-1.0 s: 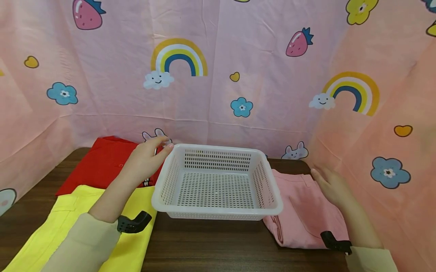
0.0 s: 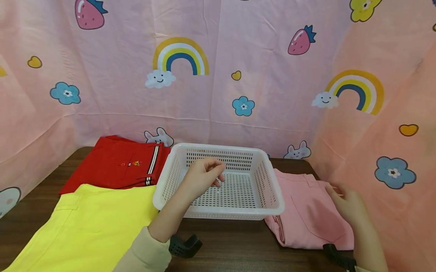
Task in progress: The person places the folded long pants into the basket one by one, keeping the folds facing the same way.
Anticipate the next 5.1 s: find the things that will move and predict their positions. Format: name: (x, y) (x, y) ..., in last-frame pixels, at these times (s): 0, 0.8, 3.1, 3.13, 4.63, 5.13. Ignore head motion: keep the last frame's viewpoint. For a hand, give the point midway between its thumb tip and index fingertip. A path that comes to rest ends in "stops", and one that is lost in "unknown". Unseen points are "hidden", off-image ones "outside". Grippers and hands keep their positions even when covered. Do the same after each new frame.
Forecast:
folded pink pants: (309, 209) (309, 209) (310, 209) (310, 209) (319, 210) (328, 207)
left hand: (219, 167) (254, 199) (288, 226) (287, 225) (292, 223) (301, 222)
right hand: (321, 184) (334, 190) (331, 211) (331, 211) unknown

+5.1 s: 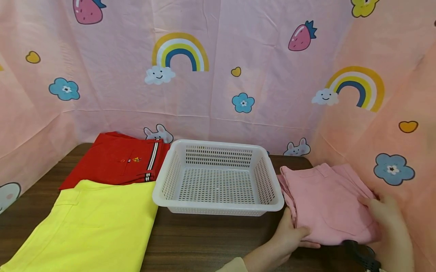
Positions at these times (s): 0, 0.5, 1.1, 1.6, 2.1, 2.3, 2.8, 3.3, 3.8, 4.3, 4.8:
folded pink pants: (327, 203) (331, 198) (325, 187) (314, 176) (298, 168) (288, 164) (273, 160) (259, 158) (244, 158) (233, 158) (226, 158)
left hand: (299, 218) (305, 215) (295, 197) (277, 179) (259, 168) (249, 162) (239, 158) (229, 157) (214, 156) (202, 154) (197, 152)

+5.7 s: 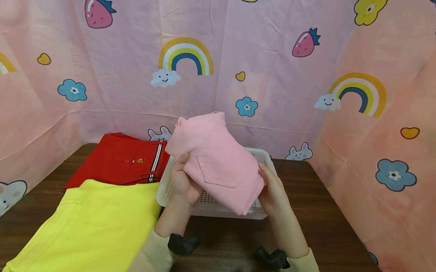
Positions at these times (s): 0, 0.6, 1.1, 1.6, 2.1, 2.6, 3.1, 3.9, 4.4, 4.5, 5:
folded pink pants: (217, 159) (219, 162) (222, 168) (225, 172) (228, 166) (229, 165) (232, 170) (227, 166) (226, 172) (226, 173) (224, 177)
left hand: (186, 148) (183, 147) (178, 146) (173, 148) (175, 145) (187, 153) (197, 162) (188, 159) (190, 167) (191, 168) (191, 174)
right hand: (251, 163) (260, 165) (253, 167) (253, 170) (261, 163) (261, 161) (262, 164) (257, 163) (255, 168) (254, 169) (251, 172)

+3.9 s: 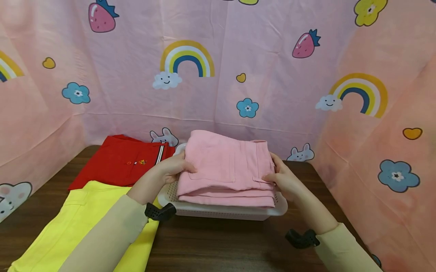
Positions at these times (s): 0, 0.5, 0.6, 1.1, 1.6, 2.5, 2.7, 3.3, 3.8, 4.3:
folded pink pants: (228, 167) (227, 173) (227, 174) (225, 178) (223, 179) (223, 182) stops
left hand: (189, 160) (192, 168) (192, 170) (192, 175) (190, 177) (186, 178) (187, 179) (196, 186) (198, 191) (196, 192)
right hand: (258, 164) (256, 169) (255, 170) (252, 173) (248, 176) (244, 184) (244, 186) (239, 185) (235, 194) (235, 197)

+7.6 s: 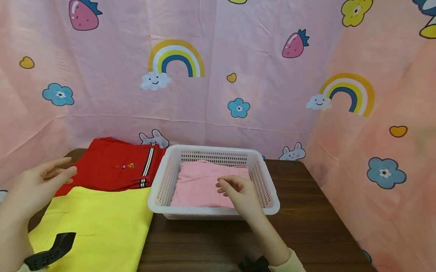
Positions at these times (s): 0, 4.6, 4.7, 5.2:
folded yellow pants: (92, 231) (84, 227) (84, 226) (85, 218)
left hand: (68, 165) (56, 200) (55, 197) (55, 185)
right hand: (211, 181) (119, 229) (120, 228) (123, 217)

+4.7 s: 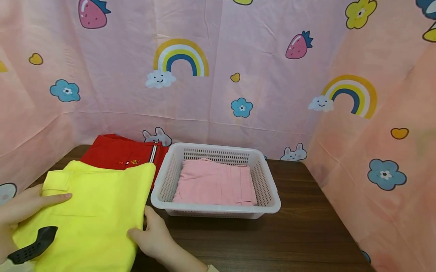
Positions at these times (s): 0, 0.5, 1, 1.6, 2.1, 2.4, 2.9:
folded yellow pants: (91, 218) (92, 210) (100, 203) (116, 195) (130, 189) (139, 186) (161, 182)
left hand: (61, 191) (61, 179) unknown
right hand: (123, 222) (127, 212) (137, 201) (157, 186) (173, 176) (180, 173) (201, 168)

